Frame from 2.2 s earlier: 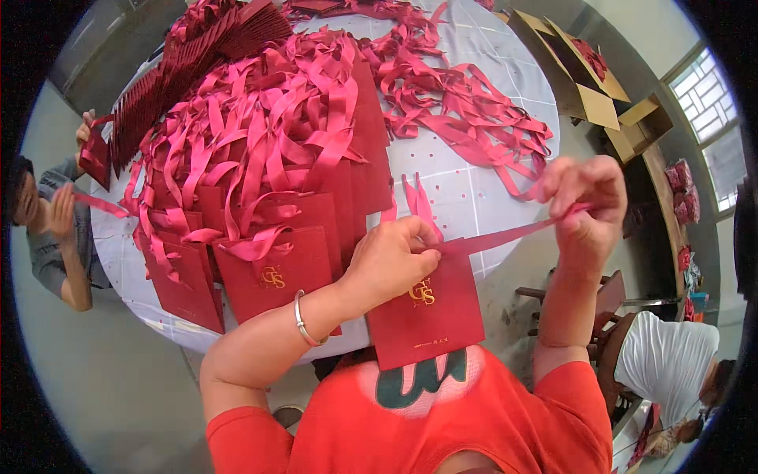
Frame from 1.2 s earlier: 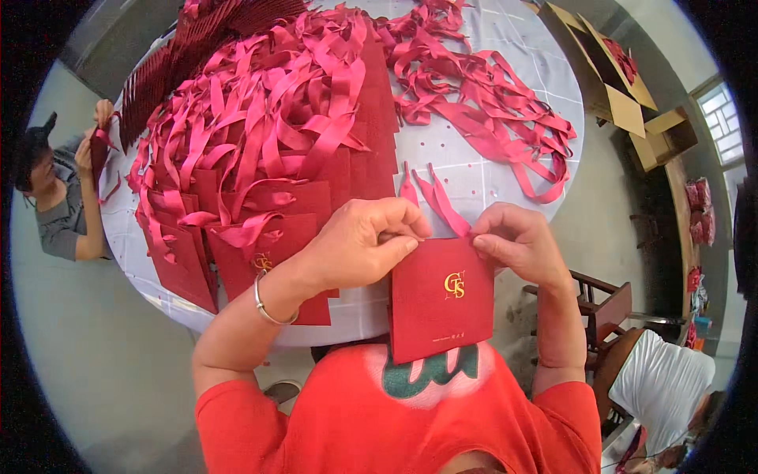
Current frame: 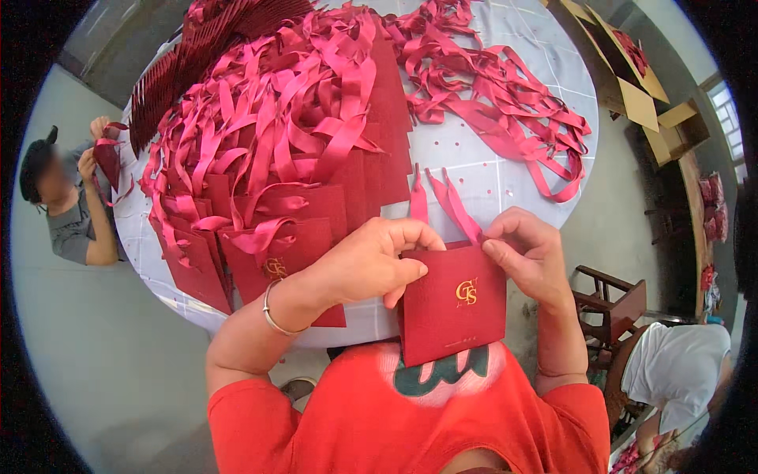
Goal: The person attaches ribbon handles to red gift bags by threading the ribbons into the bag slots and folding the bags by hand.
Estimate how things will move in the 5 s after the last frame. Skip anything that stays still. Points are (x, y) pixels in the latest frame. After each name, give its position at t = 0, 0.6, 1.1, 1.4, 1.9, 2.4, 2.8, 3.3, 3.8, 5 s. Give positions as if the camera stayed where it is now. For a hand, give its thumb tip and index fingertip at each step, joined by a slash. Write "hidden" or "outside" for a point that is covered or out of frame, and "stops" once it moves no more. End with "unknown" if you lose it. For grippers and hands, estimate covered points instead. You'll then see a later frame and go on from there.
pink satin ribbon: (484, 242) (470, 245) (472, 243) (474, 243) (473, 245) (451, 261) (448, 266) (446, 269) (455, 276) (443, 268)
left hand: (429, 272)/(442, 258) (431, 290)/(446, 276) (431, 287)/(440, 273) (435, 276)/(439, 273) (429, 278)/(431, 260) (430, 275)/(436, 252) stops
right hand: (485, 246)/(488, 241) (475, 252)/(479, 245) (478, 249)/(481, 240) (481, 249)/(484, 240) (477, 254)/(481, 242) (462, 271)/(459, 260) (455, 278)/(456, 270) (458, 285)/(456, 275) (468, 285)/(467, 277) (455, 279)/(456, 273)

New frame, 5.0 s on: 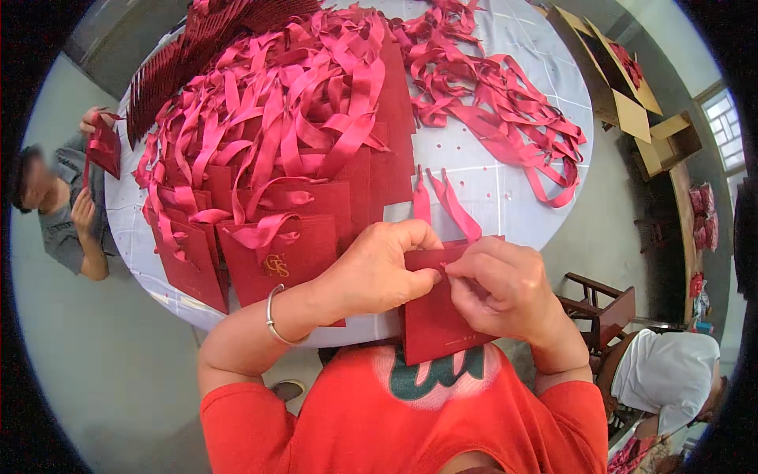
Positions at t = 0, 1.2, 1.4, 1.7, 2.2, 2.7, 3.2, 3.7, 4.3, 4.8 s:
pink satin ribbon: (447, 267) hidden hidden (502, 253) (504, 250) (511, 257) (456, 269) (450, 267) (505, 256) (498, 256)
right hand: (458, 278)/(460, 272) (447, 269)/(448, 262) (440, 274)/(443, 268) (437, 275)/(443, 270) (434, 265)/(439, 260) (447, 268)/(451, 264) (458, 272)/(463, 264) (451, 274)/(459, 270) (447, 275)/(453, 270) (444, 281)/(447, 276)

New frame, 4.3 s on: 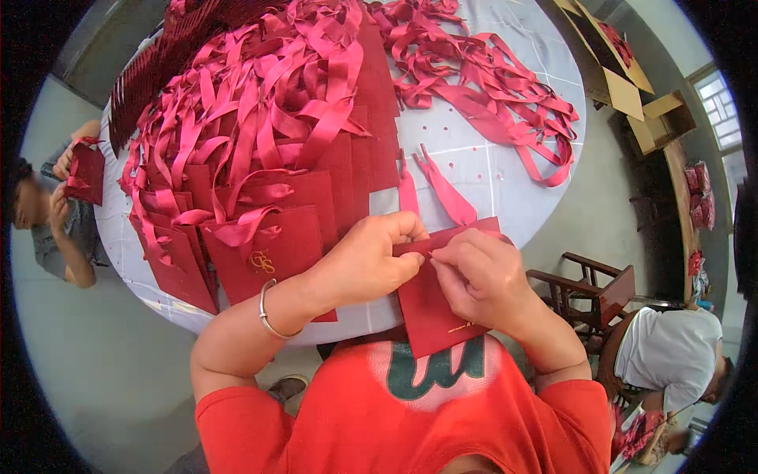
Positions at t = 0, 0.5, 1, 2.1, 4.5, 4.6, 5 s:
pink satin ribbon: (500, 239) (494, 240) hidden (473, 276) (451, 234) stops
left hand: (417, 262)/(426, 252) (411, 257)/(420, 250) (407, 251)/(420, 246) (415, 263)/(408, 241) (423, 237)/(407, 217) stops
right hand: (440, 262)/(446, 257) (437, 269)/(439, 263) (426, 255)/(436, 248) (424, 259)/(404, 243) (446, 194)/(460, 197) (444, 194)/(459, 196) (435, 183)/(448, 190)

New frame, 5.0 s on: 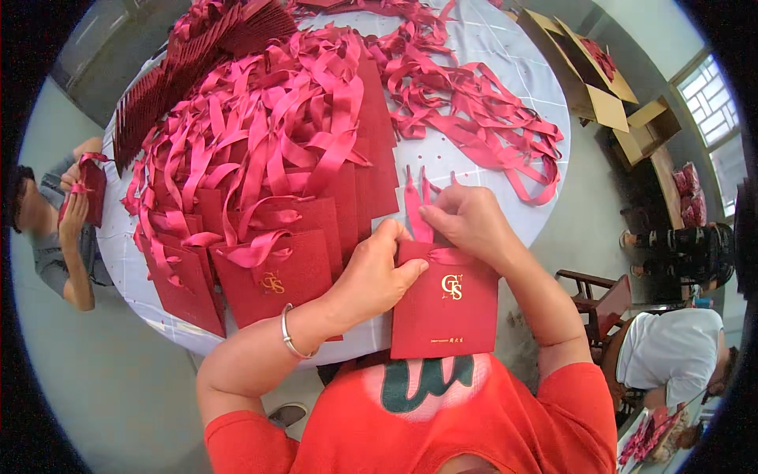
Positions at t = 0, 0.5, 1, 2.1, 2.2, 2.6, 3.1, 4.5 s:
red gift bag with gold logo: (445, 301) (450, 284) (278, 316) (276, 287) stops
pink satin ribbon: (448, 256) (465, 242) (266, 282) (262, 253) stops
left hand: (422, 262)/(405, 247) (432, 242)/(412, 214) (121, 304)/(87, 280) (275, 306)/(242, 289) (299, 319)/(268, 304) unknown
right hand: (429, 210)/(441, 216) (506, 232)/(499, 233) (325, 269)/(347, 265) (403, 210)/(413, 185) (428, 178)/(437, 162) (438, 122)/(449, 104) (434, 127)/(440, 115) (451, 124)/(456, 117)

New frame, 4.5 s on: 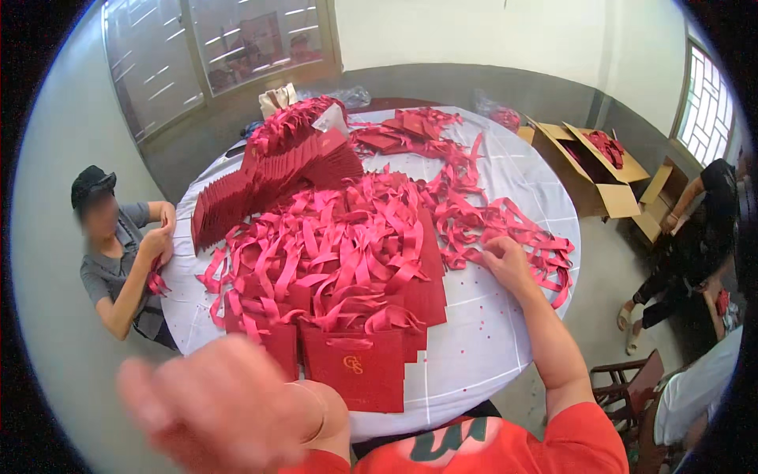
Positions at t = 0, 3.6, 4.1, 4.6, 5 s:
stack of flat red gift bags: (335, 156) (335, 156) (328, 155) (339, 151) (345, 142)
right hand: (486, 253)/(490, 247) (334, 149)/(335, 160) (327, 146)/(328, 155) (345, 148)/(345, 151) (357, 138)/(362, 143)

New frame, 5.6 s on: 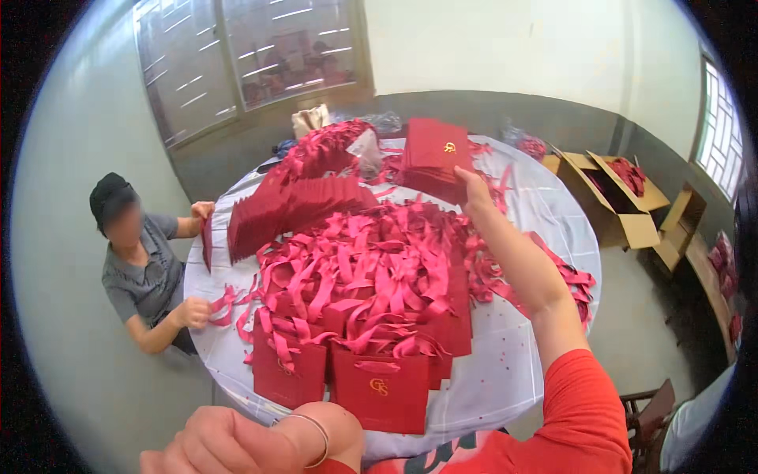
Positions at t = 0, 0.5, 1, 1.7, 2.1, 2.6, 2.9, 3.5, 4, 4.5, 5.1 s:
stack of flat red gift bags: (436, 158) (503, 237) (533, 306) (515, 331) (519, 332) (524, 323) stops
red gift bag with gold logo: hidden hidden hidden hidden hidden hidden (494, 368) (501, 365) (503, 366) (517, 385) (530, 436)
left hand: outside (405, 454)/(391, 436) (509, 334)/(509, 321) (487, 370)/(494, 334) (492, 366)/(499, 331) (478, 391)/(477, 352) (412, 440)/(395, 391) (404, 426)/(394, 387) (442, 416)/(450, 380) (485, 390)/(498, 368) (511, 441)/(516, 425)
right hand: (456, 166)/(450, 166) (529, 255)/(509, 251) (569, 308)/(561, 278) (541, 299)/(538, 291) (563, 314)/(565, 288) (482, 404)/(487, 368) (466, 403)/(468, 380) (471, 393)/(473, 379) (514, 379)/(543, 323) (521, 391)/(544, 377) (522, 435)/(531, 425)

